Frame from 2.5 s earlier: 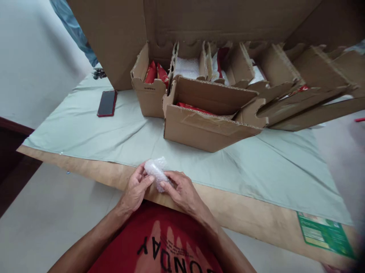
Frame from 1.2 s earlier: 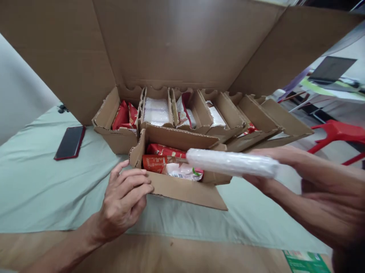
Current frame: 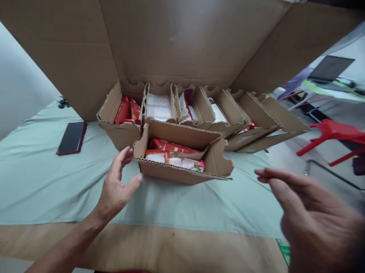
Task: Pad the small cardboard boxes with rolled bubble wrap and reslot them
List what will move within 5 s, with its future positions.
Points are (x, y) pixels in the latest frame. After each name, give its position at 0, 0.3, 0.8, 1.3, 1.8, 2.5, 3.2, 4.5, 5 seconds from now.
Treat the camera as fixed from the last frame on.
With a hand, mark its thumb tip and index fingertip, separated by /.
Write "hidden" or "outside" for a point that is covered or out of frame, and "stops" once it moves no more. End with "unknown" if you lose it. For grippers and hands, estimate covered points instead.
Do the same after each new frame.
small cardboard box with red packets: (181, 158) (180, 160) (156, 201) (150, 204) (27, 195) (78, 130) (81, 123) (85, 123) (85, 123)
small cardboard box with white Meal carton: (279, 125) (279, 125) (279, 125) (279, 125) (279, 125) (279, 125) (279, 125) (272, 131) (271, 130)
left hand: (140, 173)/(131, 150) (158, 168)/(151, 152) (129, 224)/(123, 201) (119, 239)/(117, 217) (71, 248)/(21, 233) (109, 165)/(83, 146) (116, 159)/(96, 139) (186, 195)/(192, 190) (186, 195)/(191, 189)

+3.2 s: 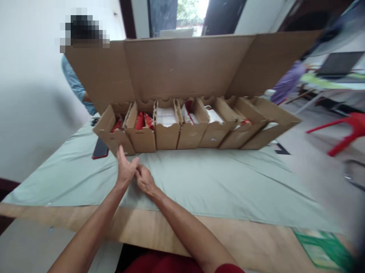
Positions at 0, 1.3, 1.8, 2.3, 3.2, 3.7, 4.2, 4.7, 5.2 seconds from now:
bunch of bubble wrap pieces: hidden hidden hidden (294, 120) (235, 170) (203, 196) (199, 196) (200, 200) (198, 195)
bubble wrap roll: hidden (196, 121) (196, 121) (196, 121) (196, 121) (196, 121) (196, 121) (196, 121) (195, 113)
left hand: (138, 157)/(123, 143) (197, 188)/(202, 182) stops
right hand: (132, 169)/(127, 168) (270, 132)/(269, 128) (263, 131)/(267, 128) (306, 108)/(305, 117) (244, 122)/(242, 121) (218, 161)/(211, 158) unknown

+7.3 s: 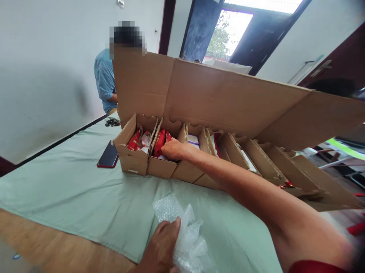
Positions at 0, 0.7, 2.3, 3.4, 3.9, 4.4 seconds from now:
bunch of bubble wrap pieces: (187, 241) (187, 239) (70, 201) (72, 165) (76, 152) (85, 153)
bubble wrap sheet: hidden hidden (167, 226) (93, 180) (90, 171) (95, 173)
folded bubble wrap piece: (168, 208) (168, 216) hidden hidden hidden hidden
left hand: (182, 261)/(178, 222) (185, 253)/(185, 244) (61, 206)/(55, 196) (76, 172)/(54, 153) (76, 162)/(61, 147) (74, 159)/(68, 146)
right hand: (167, 153)/(166, 157) (175, 186)/(176, 190) (188, 218)/(189, 218) (91, 189)/(96, 169) (89, 171)/(90, 154) (93, 171)/(96, 158)

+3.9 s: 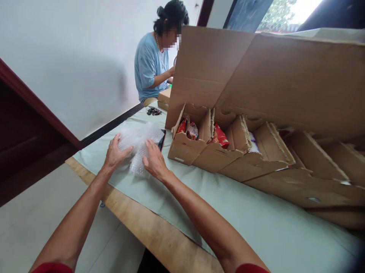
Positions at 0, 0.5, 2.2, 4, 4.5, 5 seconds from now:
small cardboard box with white Meal carton: hidden hidden outside (358, 232) (340, 233) (340, 233)
bunch of bubble wrap pieces: (130, 138) (137, 140) (139, 154) stops
bubble wrap sheet: (143, 155) (146, 158) (148, 167) (148, 167) (150, 159) (166, 181)
left hand: (133, 147)/(122, 133) (133, 144)/(126, 132) (200, 246)/(205, 231) (257, 213)/(254, 187) (151, 162)/(153, 151) (181, 176)/(179, 176)
right hand: (145, 156)/(144, 141) (149, 157)/(149, 146) outside unknown

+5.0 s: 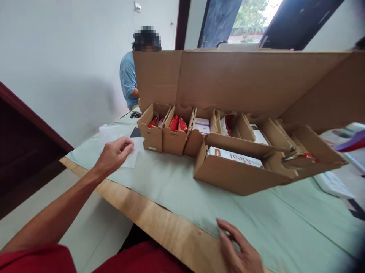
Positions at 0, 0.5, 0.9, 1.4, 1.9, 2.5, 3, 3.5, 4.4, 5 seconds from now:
bubble wrap sheet: (128, 154) (183, 231) (209, 216) (201, 210) (198, 210) (199, 224) (207, 220) (209, 225) (203, 220) (209, 220)
left hand: (133, 145)/(134, 147) (187, 179)/(182, 178) (171, 185)/(166, 176) (171, 194)/(172, 185) (175, 196)/(170, 181) (181, 202)/(181, 188) (175, 183)/(175, 183) (181, 186)/(181, 170) (180, 209)/(181, 190) (170, 229)/(181, 217)
right hand: (213, 231)/(210, 216) (182, 257)/(166, 218) (253, 219)/(248, 209) (235, 236)/(230, 227) (213, 224)/(210, 217) (221, 213)/(217, 217) (268, 228)/(263, 222) (268, 228)/(276, 216) (228, 235)/(231, 217) outside/(243, 268)

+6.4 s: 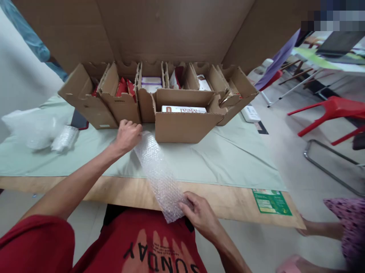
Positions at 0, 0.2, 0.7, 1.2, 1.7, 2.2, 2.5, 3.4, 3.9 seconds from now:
bubble wrap sheet: (160, 176) (157, 179) (148, 166) (145, 156) (143, 162) (141, 161) (144, 162) (143, 169) (179, 161)
left hand: (138, 135)/(140, 136) (146, 134)/(148, 133) (140, 185)/(146, 166) (141, 175)/(145, 169) (141, 179)/(143, 176) (137, 174)/(138, 168) (137, 163)/(137, 160) (143, 169)/(141, 155) (160, 159)/(161, 138)
right hand: (183, 204)/(182, 203) (170, 205)/(173, 205) (161, 183)/(158, 177) (156, 173)/(153, 159) (155, 169)/(149, 167) (151, 173)/(145, 169) (149, 173)/(146, 163) (151, 173)/(152, 161) (186, 159)/(186, 154)

